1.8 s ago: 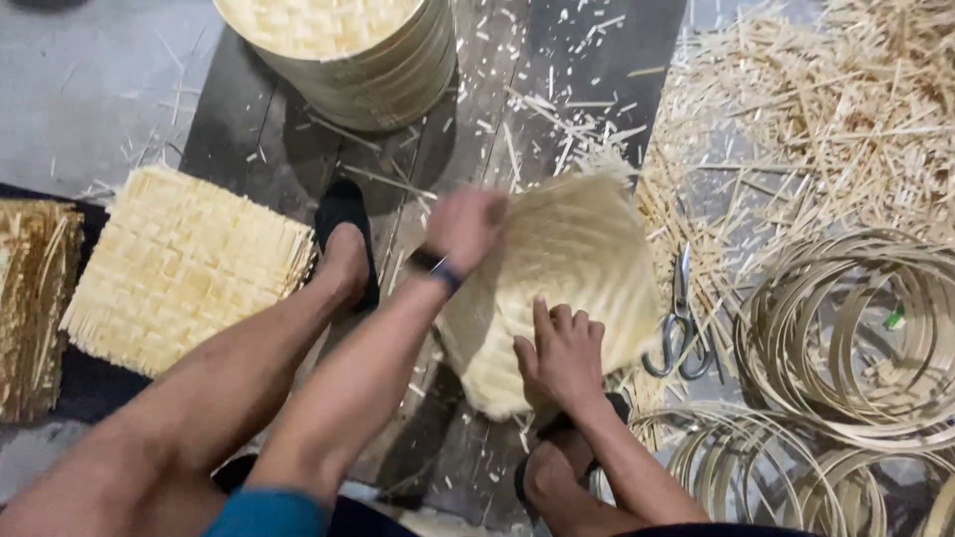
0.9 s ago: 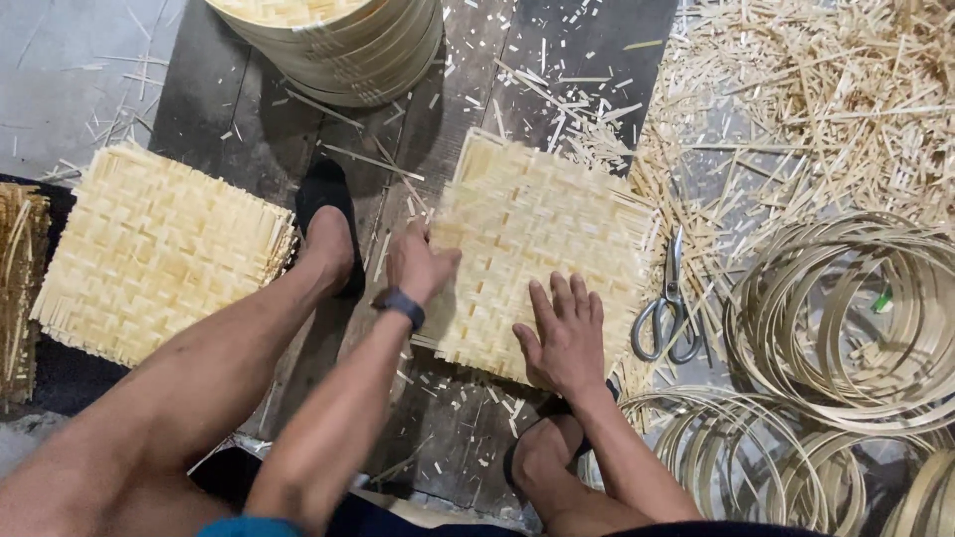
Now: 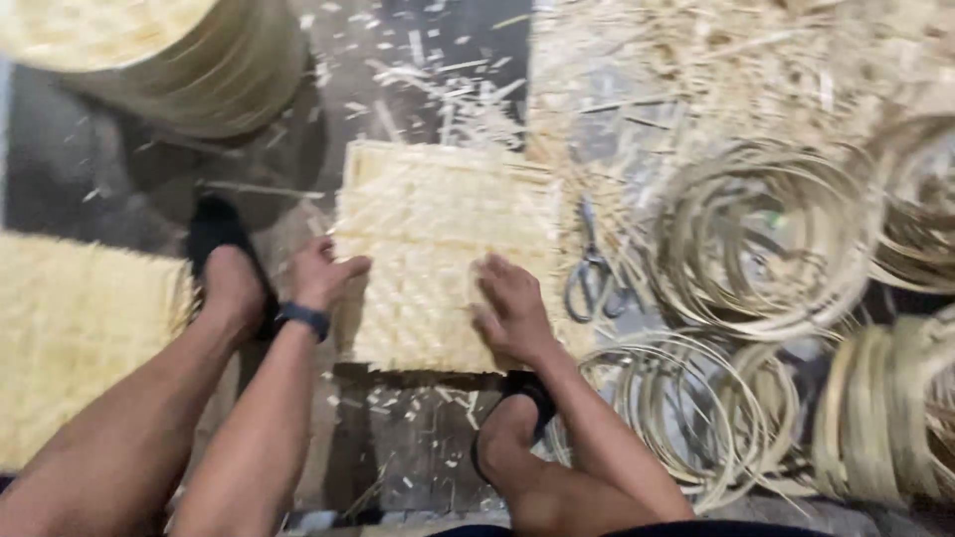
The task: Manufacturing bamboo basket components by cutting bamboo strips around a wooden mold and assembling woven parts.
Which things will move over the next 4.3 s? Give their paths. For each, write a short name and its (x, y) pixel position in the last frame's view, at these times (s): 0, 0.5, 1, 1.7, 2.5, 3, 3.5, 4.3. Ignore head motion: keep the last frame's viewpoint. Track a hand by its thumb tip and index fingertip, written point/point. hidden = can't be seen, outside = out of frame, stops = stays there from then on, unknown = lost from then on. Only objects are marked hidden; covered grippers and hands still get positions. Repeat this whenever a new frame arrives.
thin bamboo hoop: hidden hidden hidden (570, 304) (526, 439) (488, 182) (490, 281) (474, 276)
left hand: (364, 260)/(336, 245) (371, 265)/(316, 227) (335, 269)/(278, 236) (421, 196)/(453, 219) (452, 253)/(462, 333) (327, 213)/(394, 234) (344, 176)/(346, 218) (357, 157)/(375, 201)
right hand: (489, 303)/(494, 265) (746, 292)/(785, 298) (795, 356)/(836, 359) (641, 446)/(624, 415) (497, 315)/(521, 303) (670, 213)/(623, 215) (636, 242)/(615, 220) (623, 231)/(590, 209)

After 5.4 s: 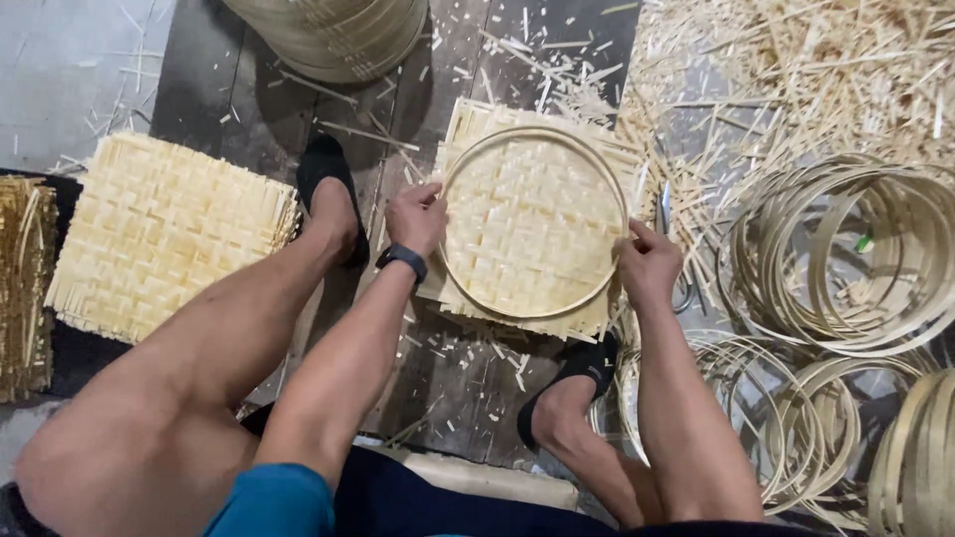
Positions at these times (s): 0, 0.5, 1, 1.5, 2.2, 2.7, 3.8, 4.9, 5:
woven bamboo mat: (534, 221) (534, 221) (534, 221) (534, 221) (536, 224) (533, 244) (517, 243) (523, 260) (521, 264)
thin bamboo hoop: (533, 222) (537, 214) (536, 227) (536, 242) (536, 244) (530, 254) (517, 245) (522, 260) (521, 264)
left hand: (439, 199)/(436, 182) (447, 197)/(442, 184) (452, 210)/(444, 198) (454, 207)/(446, 195) (551, 147)/(548, 145) (547, 147)/(522, 149) (405, 182)/(397, 188) (495, 214)/(443, 206) (540, 220)/(468, 217)
right hand: (623, 241)/(635, 220) (618, 243)/(631, 237) (617, 246)/(624, 242) (619, 258)/(634, 246) (552, 179)/(560, 151) (594, 176)/(597, 183) (716, 291)/(712, 305) (645, 293)/(664, 286) (642, 306)/(681, 291)

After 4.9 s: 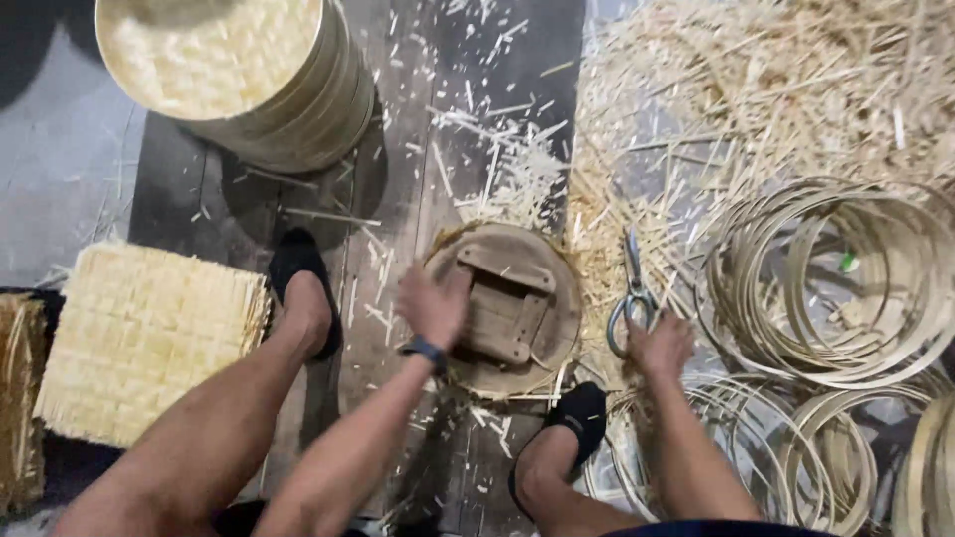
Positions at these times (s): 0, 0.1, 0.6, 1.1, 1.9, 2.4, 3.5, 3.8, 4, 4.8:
woven bamboo mat: (500, 310) (499, 314) (467, 305) (470, 311) (489, 303) (495, 301) (500, 302) (497, 302) (504, 304) (485, 315)
thin bamboo hoop: (500, 310) (499, 314) (467, 305) (470, 311) (489, 303) (495, 301) (500, 302) (497, 302) (504, 304) (485, 315)
round wooden mold: (500, 310) (499, 314) (470, 304) (470, 310) (490, 303) (495, 304) (499, 304) (498, 304) (505, 305) (487, 317)
metal scissors: (636, 294) (636, 294) (656, 336) (687, 253) (594, 299) (592, 289) (609, 296) (607, 290) (604, 286) (652, 316)
left hand: (464, 269)/(415, 265) (511, 268)/(441, 273) (526, 307)/(480, 260) (531, 321)/(485, 264) (542, 334)/(519, 265) (520, 352)/(540, 290) (550, 363)/(526, 297) (527, 373)/(525, 300) (539, 372)/(531, 308) (543, 280)/(517, 217)
right hand: (638, 326)/(658, 317) (638, 339)/(676, 320) (680, 376)/(675, 362) (681, 280)/(701, 296) (590, 313)/(628, 303) (589, 306)/(622, 297) (601, 312)/(632, 299) (621, 314)/(635, 305) (618, 307)/(634, 295) (621, 330)/(631, 348)

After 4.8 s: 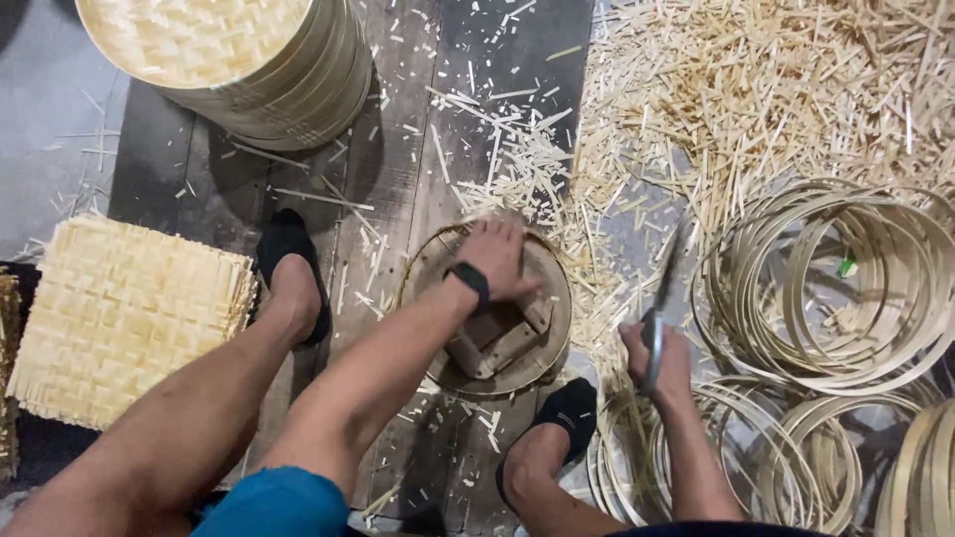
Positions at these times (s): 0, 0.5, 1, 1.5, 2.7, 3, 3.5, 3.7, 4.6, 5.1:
metal scissors: (655, 315) (584, 265) (583, 327) (583, 299) (579, 278) (588, 288) (579, 279) (588, 291) (613, 295) (622, 289)
long bamboo offcut strip: hidden hidden hidden hidden hidden hidden hidden hidden (525, 276) (544, 293)
left hand: (545, 274)/(520, 210) (530, 279)/(510, 251) (547, 292)/(470, 256) (546, 296)/(472, 255) (526, 353)/(511, 269) (509, 359)/(516, 280) (475, 374)/(525, 313) (528, 353)/(508, 284) (488, 359)/(503, 300) (511, 236)/(503, 224)
right hand: (624, 328)/(633, 347) (564, 273)/(591, 295) (581, 357)/(618, 347) (586, 323)/(618, 315) (581, 295)/(616, 284) (585, 306)/(618, 290) (587, 308)/(614, 298) (591, 317)/(615, 309) (611, 316)/(631, 321) (572, 324)/(576, 319)

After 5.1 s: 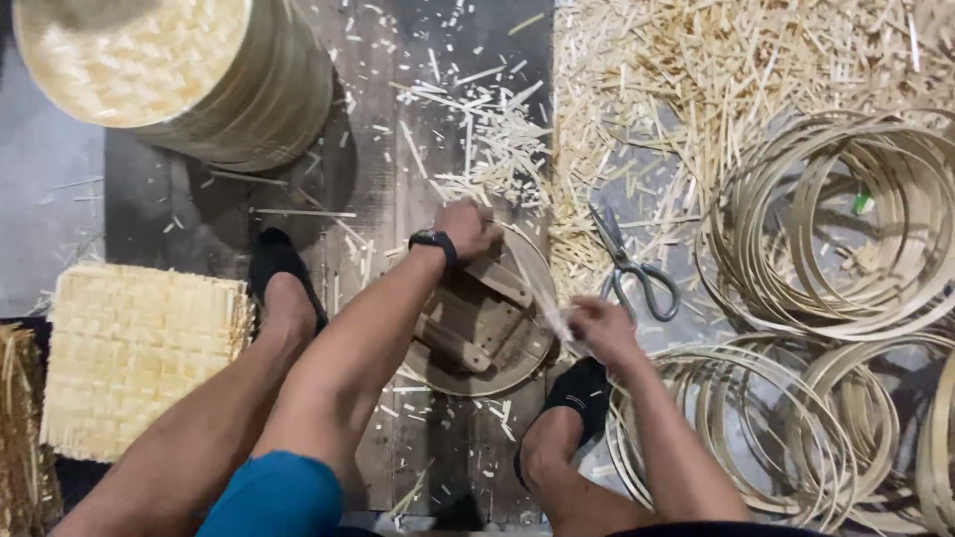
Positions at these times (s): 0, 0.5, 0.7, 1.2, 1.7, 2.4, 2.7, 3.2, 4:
woven bamboo mat: hidden hidden hidden hidden hidden hidden (484, 242) (427, 206) (459, 248)
thin bamboo hoop: (472, 309) (472, 308) (472, 313) (472, 313) (486, 281) (466, 279) (484, 242) (427, 206) (459, 248)
round wooden mold: (472, 309) (472, 308) (472, 313) (470, 314) (483, 284) (464, 282) (507, 269) (563, 357) (490, 332)
long bamboo offcut strip: (537, 283) (564, 258) (601, 259) (736, 263) stops
left hand: (497, 228)/(488, 216) (502, 226)/(493, 226) (427, 235)/(409, 248) (395, 274)/(393, 280) (411, 316)/(414, 318) (447, 354)/(434, 339) (451, 318)/(429, 291) (322, 204)/(327, 192) (513, 325)/(509, 298)
right hand: (572, 311)/(578, 304) (552, 315)/(556, 317) (599, 302)/(595, 294) (550, 348)/(555, 341) (560, 321)/(558, 318) (546, 283)/(553, 268) (504, 289)/(495, 255) (590, 292)/(558, 270) (546, 355)/(543, 357)

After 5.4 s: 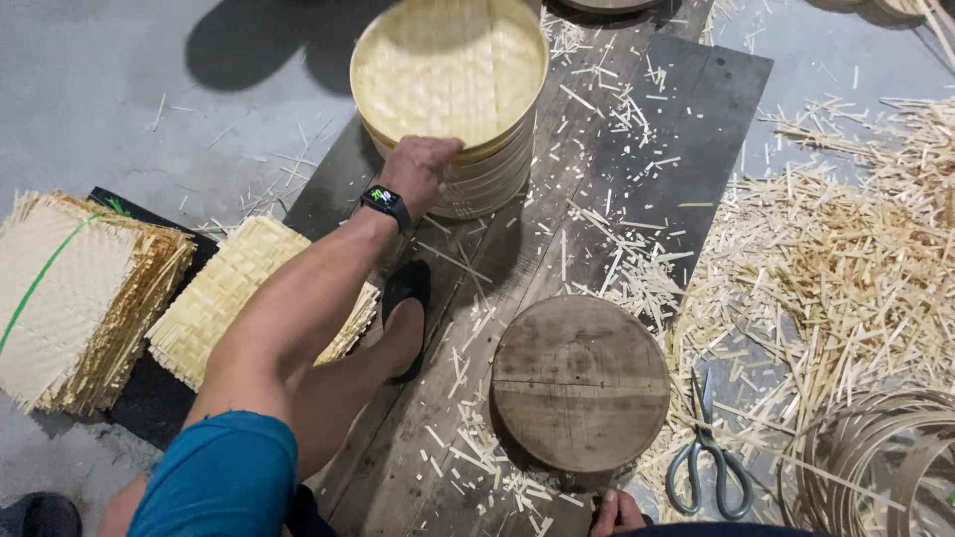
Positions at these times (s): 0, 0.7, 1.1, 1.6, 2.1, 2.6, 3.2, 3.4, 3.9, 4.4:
woven bamboo mat: (448, 72) (432, 74) (430, 70) (431, 92) stops
thin bamboo hoop: (448, 72) (432, 74) (430, 70) (431, 92) stops
woven bamboo mat: (246, 306) (246, 306) (246, 306) (246, 306) (268, 323) (300, 345) (620, 289) (603, 400) (596, 379) (608, 385)
left hand: (433, 165)/(459, 142) (427, 171)/(448, 146) (431, 171)/(450, 147) (384, 197)/(397, 144) (324, 364)/(307, 350) (287, 304)/(288, 303) (518, 440)/(538, 427) (544, 491)/(557, 484) (513, 350)/(490, 346) (569, 433)/(572, 423)
right hand: (613, 491)/(605, 487) (613, 489)/(605, 487) (609, 489)/(604, 486) (621, 494)/(616, 491) (616, 487)/(613, 484) (621, 477)/(615, 475) (733, 482)/(684, 455) (669, 457)/(670, 454) (655, 434)/(699, 430) (577, 427)/(593, 391)

